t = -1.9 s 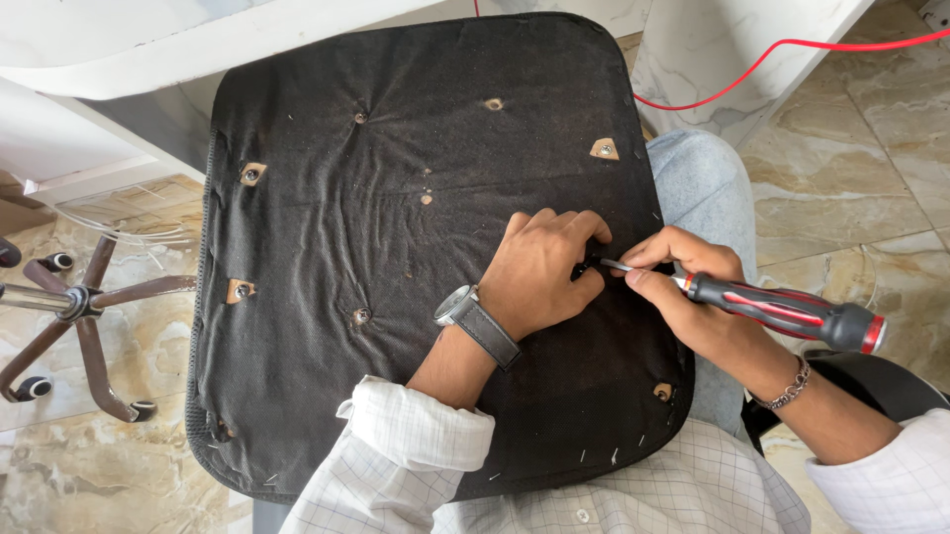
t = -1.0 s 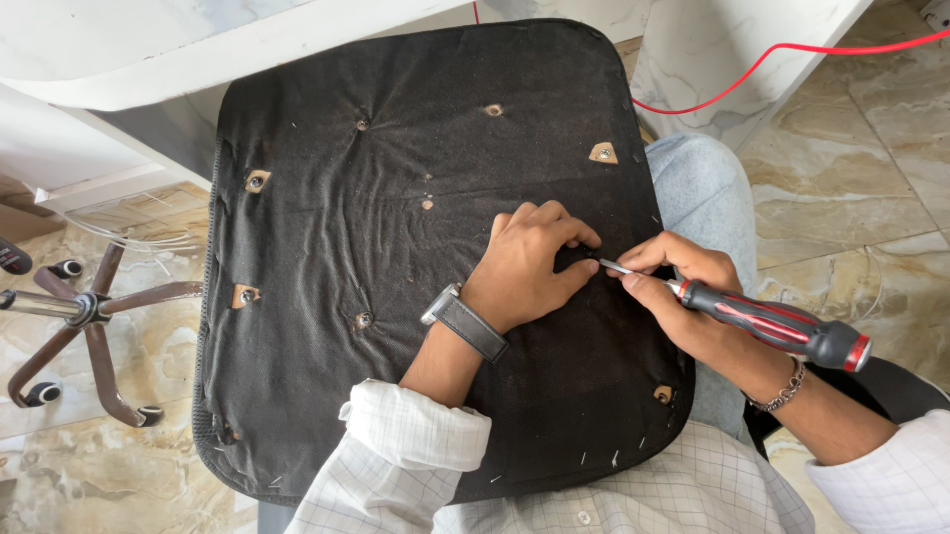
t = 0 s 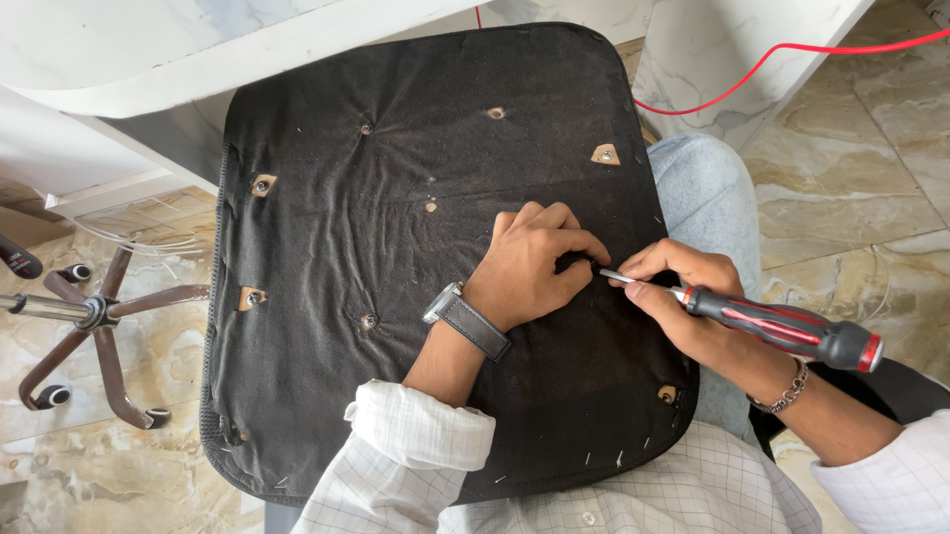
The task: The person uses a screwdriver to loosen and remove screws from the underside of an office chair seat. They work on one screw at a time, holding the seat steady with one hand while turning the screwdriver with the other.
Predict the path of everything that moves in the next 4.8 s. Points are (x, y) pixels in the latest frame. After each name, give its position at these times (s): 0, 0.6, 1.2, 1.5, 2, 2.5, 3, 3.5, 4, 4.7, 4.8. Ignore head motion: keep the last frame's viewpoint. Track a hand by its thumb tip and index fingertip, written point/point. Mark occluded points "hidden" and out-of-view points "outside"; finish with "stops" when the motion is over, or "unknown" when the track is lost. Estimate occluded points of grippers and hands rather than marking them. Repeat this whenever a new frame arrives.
left hand: (586, 268)/(600, 263) (586, 267)/(600, 262) (586, 272)/(598, 264) (591, 275)/(598, 263) (592, 273)/(597, 266) (592, 273)/(602, 270) (607, 280)/(598, 265) (609, 279)/(585, 266) (609, 288)/(580, 269) (598, 289)/(587, 258) (603, 294)/(597, 252)
right hand: (631, 285)/(630, 284) (630, 286)/(629, 285) (630, 287)/(629, 282) (631, 279)/(633, 277) (627, 285)/(630, 280) (629, 284)/(632, 280) (640, 283)/(646, 284) (641, 282)/(651, 280) (637, 289)/(647, 284) (633, 288)/(640, 282) (630, 290)/(638, 284)

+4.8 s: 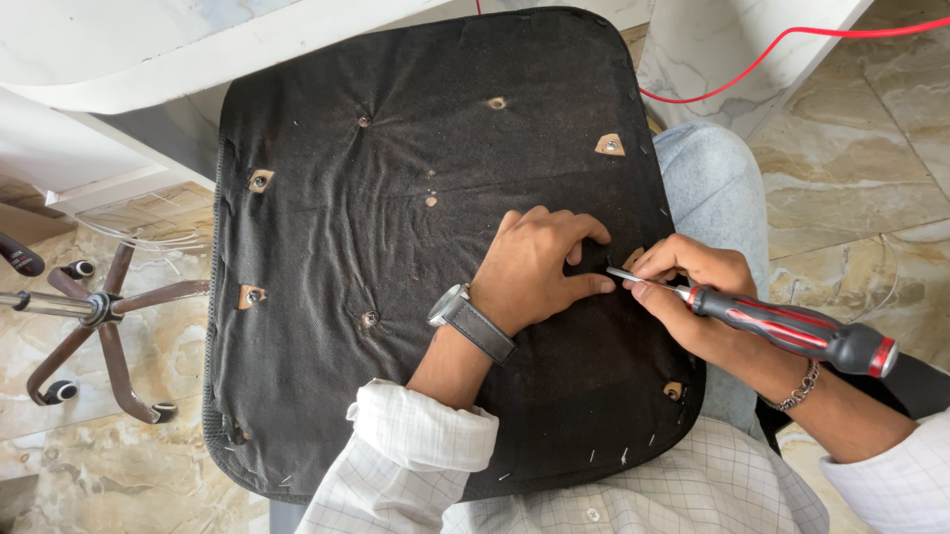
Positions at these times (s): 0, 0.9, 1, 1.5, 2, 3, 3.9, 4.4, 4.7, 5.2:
red and black screwdriver: (747, 313) (768, 297) (770, 298) (760, 295) (761, 296) (755, 303) (813, 206) (770, 181) (768, 176) (810, 185)
small black screw: (601, 263) (622, 262) (622, 263) (611, 253) (606, 253) (604, 256) (617, 258) (637, 265) (642, 264) (649, 262)
left hand: (607, 290)/(601, 247) (641, 277)/(643, 254) (630, 279)/(640, 259) (617, 271)/(624, 243) (601, 267)/(607, 220) (602, 272)/(609, 246) (611, 258)/(608, 252) (651, 290)/(648, 245) (657, 278)/(651, 251) (645, 263)/(638, 259)
right hand: (635, 285)/(643, 279) (655, 269)/(663, 267) (656, 270)/(664, 265) (648, 270)/(658, 266) (649, 271)/(657, 270) (645, 273)/(647, 268) (727, 212)/(697, 239) (699, 206)/(669, 239) (696, 207)/(670, 240) (728, 198)/(704, 230)

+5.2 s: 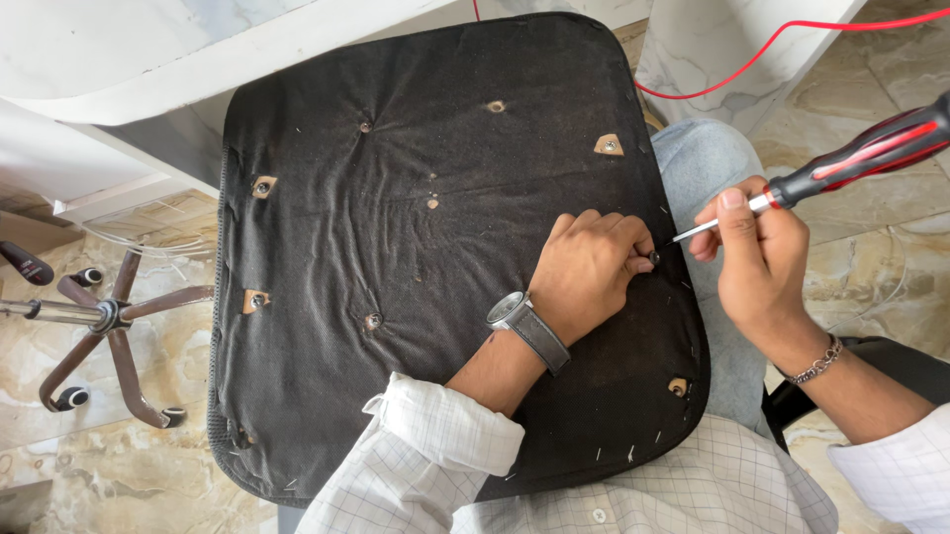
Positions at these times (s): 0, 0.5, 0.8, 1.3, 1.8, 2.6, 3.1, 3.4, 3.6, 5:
red and black screwdriver: (813, 178) (807, 179) (788, 188) (770, 173) (796, 178) (775, 176) (729, 149) (728, 156) (737, 161) (660, 186)
left hand: (649, 259)/(642, 255) (645, 264)/(645, 252) (641, 258)/(647, 253) (665, 286)/(652, 251) (660, 264)/(645, 252) (656, 261)/(652, 248) stops
right hand: (731, 193)/(708, 225) (721, 200)/(699, 233) (698, 217)/(680, 245) (691, 210)/(677, 240) (704, 207)/(682, 233) (692, 208)/(676, 234) (677, 216)/(658, 220) (657, 226)/(669, 221) (676, 221)/(658, 212) (648, 245)/(658, 242)

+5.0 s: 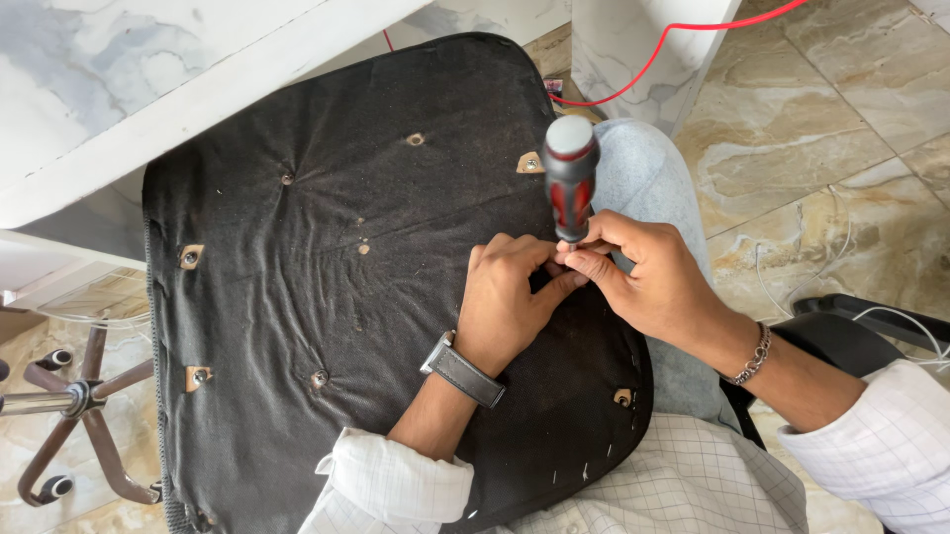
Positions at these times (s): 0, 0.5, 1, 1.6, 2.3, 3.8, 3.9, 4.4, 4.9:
red and black screwdriver: (570, 202) (559, 189) (631, 192) (602, 183) (601, 216) (626, 191) (614, 197) (595, 211) (585, 217)
right hand: (568, 261)/(579, 256) (570, 253)/(564, 244) (577, 253)/(569, 233) (577, 250)/(568, 240) (571, 268)/(577, 262) (574, 257)/(564, 251) stops

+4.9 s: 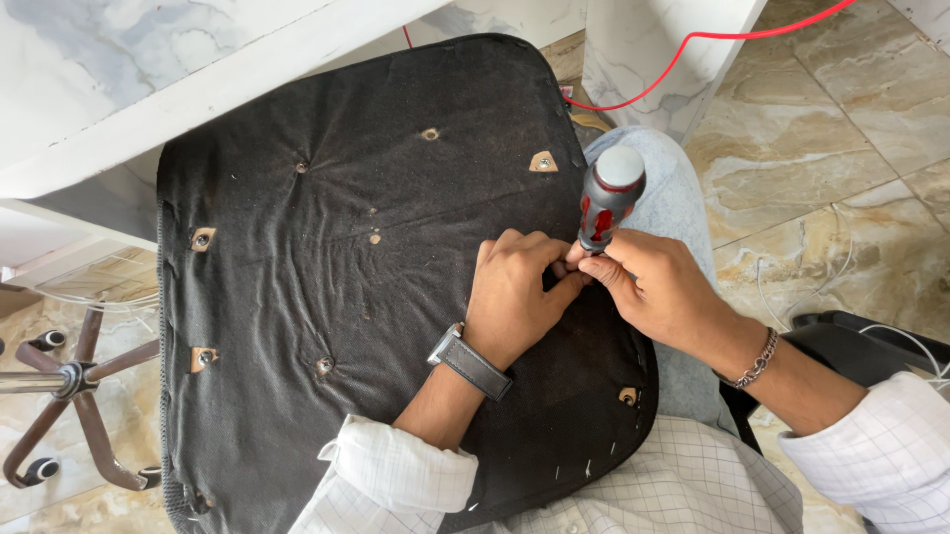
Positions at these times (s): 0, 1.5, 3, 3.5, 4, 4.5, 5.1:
red and black screwdriver: (601, 217) (619, 199) (605, 208) (621, 201) (603, 221) (593, 204) (602, 204)

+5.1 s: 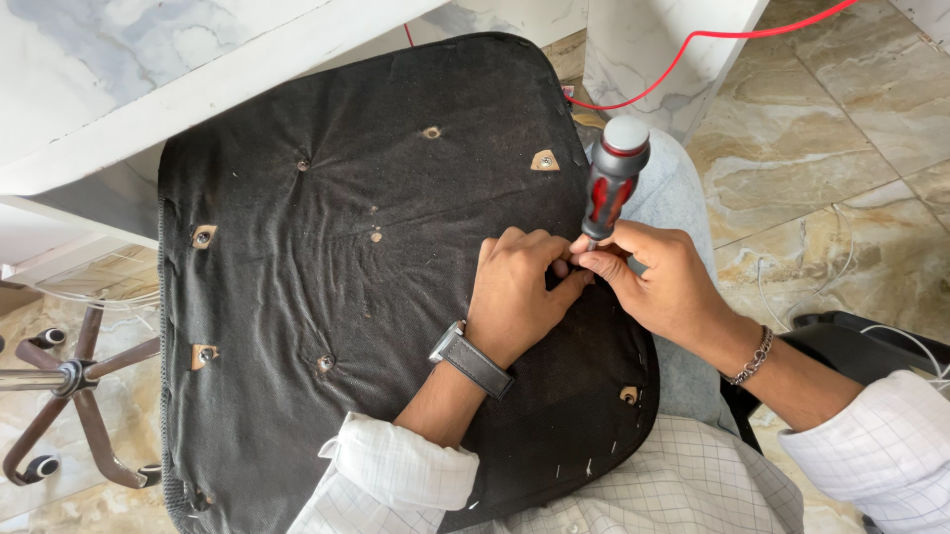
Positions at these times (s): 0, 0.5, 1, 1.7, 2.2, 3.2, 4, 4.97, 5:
right hand: (583, 257)/(577, 248) (578, 266)/(592, 250) (583, 259)/(577, 247) (583, 263)/(579, 249) (585, 261)/(575, 255) (578, 266)/(581, 250) (578, 264)/(587, 252) (580, 261)/(593, 252) (579, 262)/(596, 253)

